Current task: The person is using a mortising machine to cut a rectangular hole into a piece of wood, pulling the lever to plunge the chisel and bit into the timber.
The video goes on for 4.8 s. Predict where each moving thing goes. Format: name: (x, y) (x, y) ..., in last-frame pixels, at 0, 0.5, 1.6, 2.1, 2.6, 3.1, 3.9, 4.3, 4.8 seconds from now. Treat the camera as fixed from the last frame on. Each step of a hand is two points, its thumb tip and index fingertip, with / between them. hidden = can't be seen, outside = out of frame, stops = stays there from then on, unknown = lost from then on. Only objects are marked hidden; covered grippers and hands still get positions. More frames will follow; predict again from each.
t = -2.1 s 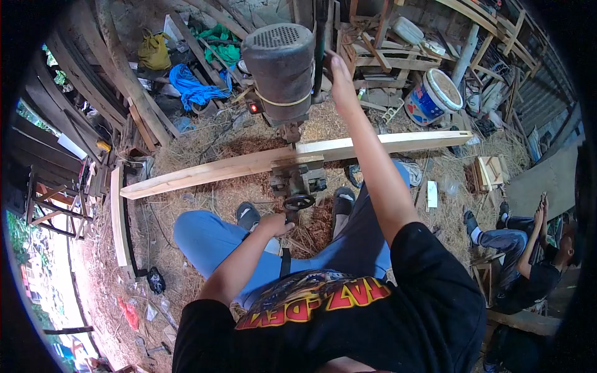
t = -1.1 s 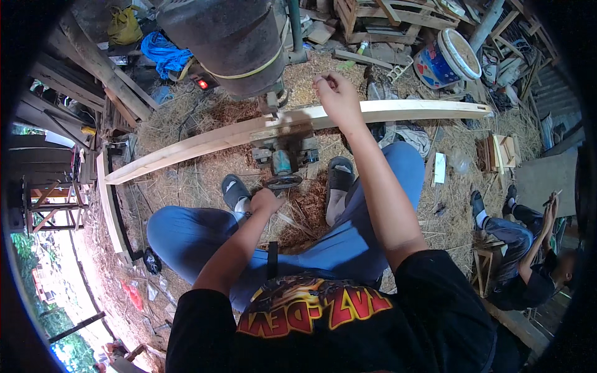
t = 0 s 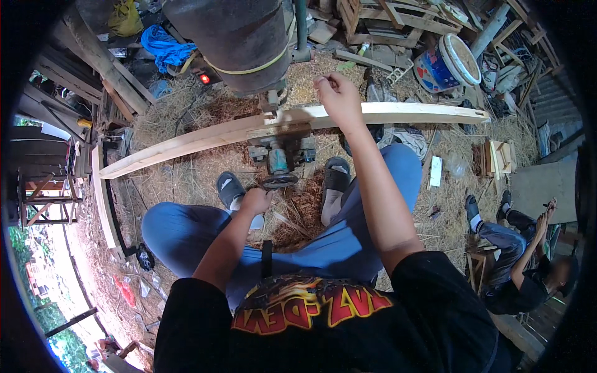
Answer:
long metal feed lever: (301, 23) (301, 23) outside outside outside outside outside outside outside
grey mortiser motor head: (233, 39) (233, 39) (214, 19) (212, 5) outside (219, 3) outside stops
left hand: (273, 192)/(264, 199) (277, 196)/(267, 202) (243, 68)/(234, 21) (248, 34)/outside (254, 33)/outside (252, 36)/outside (257, 36)/outside stops

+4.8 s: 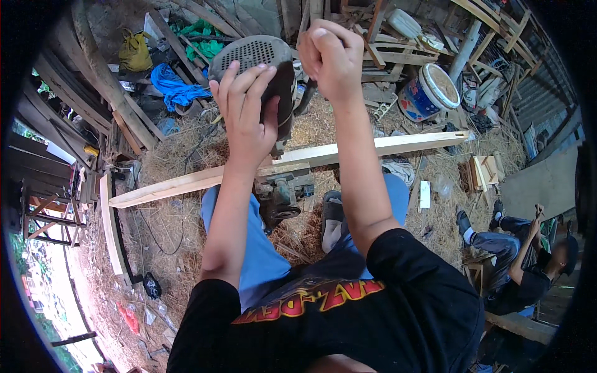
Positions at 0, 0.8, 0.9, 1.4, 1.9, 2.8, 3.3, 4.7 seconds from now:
long metal feed lever: (311, 89) (313, 87) (312, 90) (315, 93) (346, 109) (330, 80) (299, 54) (300, 71)
grey mortiser motor head: (256, 82) (258, 78) (260, 78) (262, 75) (265, 74) (259, 89) stops
left hand: (271, 97)/(274, 69) (276, 97)/(275, 72) (276, 96)/(275, 71) (276, 99)/(274, 73) (275, 101)/(273, 76) (260, 114)/(262, 76) (250, 143)/(249, 114) (281, 221)/(271, 229)
right hand: (313, 28)/(315, 56) (316, 40)/(314, 63) (319, 38)/(317, 65) (321, 63)/(317, 81) (322, 103)/(321, 110) (320, 56)/(314, 73) (301, 27)/(297, 22) (304, 144)/(303, 143)

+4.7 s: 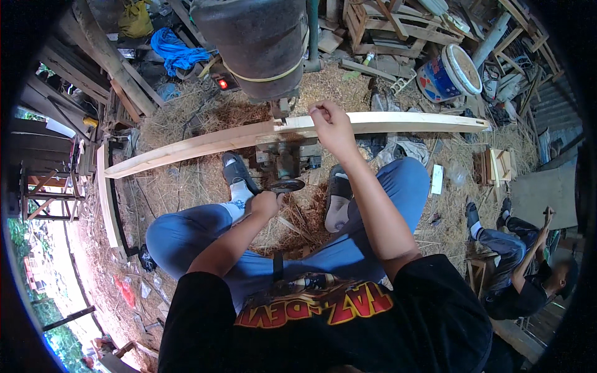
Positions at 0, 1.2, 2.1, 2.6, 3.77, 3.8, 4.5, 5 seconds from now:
long metal feed lever: (313, 28) (313, 28) outside outside (328, 10) (328, 13) (327, 31) (326, 33)
grey mortiser motor head: (254, 42) (254, 42) (254, 42) (253, 22) (257, 24) (258, 25) (251, 28) (251, 28)
left hand: (283, 195)/(271, 202) (264, 198)/(259, 195) (247, 79)/(235, 46) (253, 78)/(242, 46) (258, 74)/(252, 41) (260, 74)/(255, 42) (254, 78)/(251, 53) (260, 77)/(256, 54)
right hand: (314, 110)/(312, 109) (318, 107)/(317, 106) outside outside outside outside outside outside

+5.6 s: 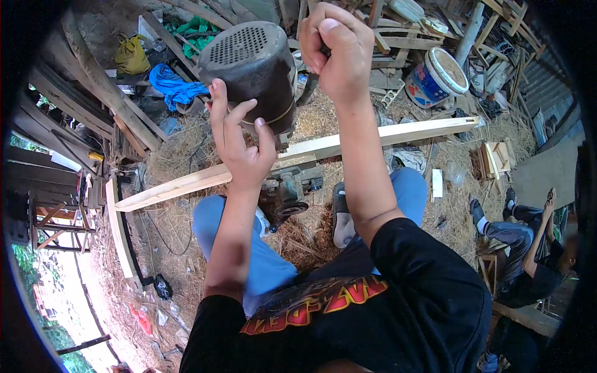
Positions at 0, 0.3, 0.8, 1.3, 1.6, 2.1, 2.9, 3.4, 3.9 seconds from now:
long metal feed lever: (312, 79) (318, 72) (339, 85) (348, 89) (326, 84) (299, 40) hidden hidden hidden
grey mortiser motor head: (250, 75) (251, 71) (253, 71) (252, 70) (249, 74) (246, 73) (253, 100) stops
left hand: (256, 118)/(252, 102) (257, 119)/(253, 103) (259, 123)/(254, 106) (255, 125)/(254, 112) (251, 125)/(253, 115) (250, 123)/(251, 114) (238, 124)/(234, 112) (229, 143)/(229, 138) (210, 141)/(212, 139)
right hand: (326, 17)/(312, 46) (327, 29)/(316, 55) (334, 75)/(323, 91) (339, 87)/(325, 97) (333, 71)/(324, 89) outside (348, 155)/(348, 158) (327, 218)/(328, 210) (335, 212)/(336, 210)

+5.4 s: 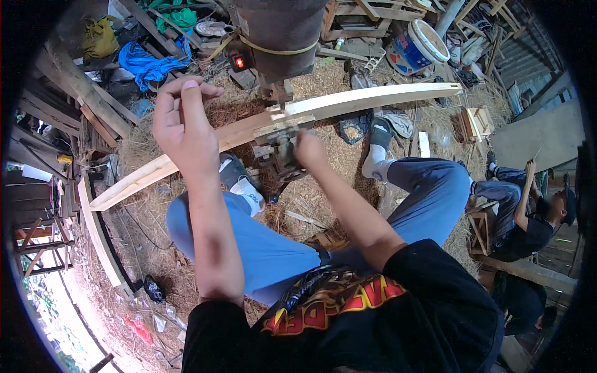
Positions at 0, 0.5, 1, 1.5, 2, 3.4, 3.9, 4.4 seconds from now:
thin wooden stick: (290, 128) (343, 110) (270, 137) (325, 113) (303, 113) (283, 132) (296, 121) (327, 110)
left hand: (190, 82)/(198, 79) (186, 86)/(196, 80) (188, 85)/(196, 80) (186, 87)/(196, 81) (185, 86)/(195, 83) (189, 93)/(199, 88) (198, 92)/(206, 88) (217, 88)/(222, 89)
right hand: (298, 138)/(300, 138) (345, 125)/(346, 129) (281, 150)/(283, 150) (327, 132)/(329, 135) (313, 132)/(317, 132) (295, 143)/(297, 143) (303, 135)/(305, 136) (329, 125)/(331, 129)

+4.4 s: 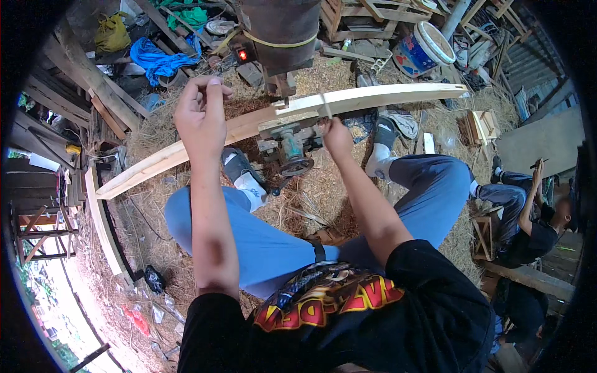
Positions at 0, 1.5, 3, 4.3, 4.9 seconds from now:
thin wooden stick: (326, 107) hidden hidden (368, 182) (368, 182)
left hand: (215, 80)/(220, 82) (286, 187)/(277, 192) (284, 184)/(275, 191) (293, 99)/(297, 69) (290, 89)/(280, 48)
right hand: (328, 122)/(331, 126) (309, 159)/(312, 155) (306, 159)/(309, 156) outside outside

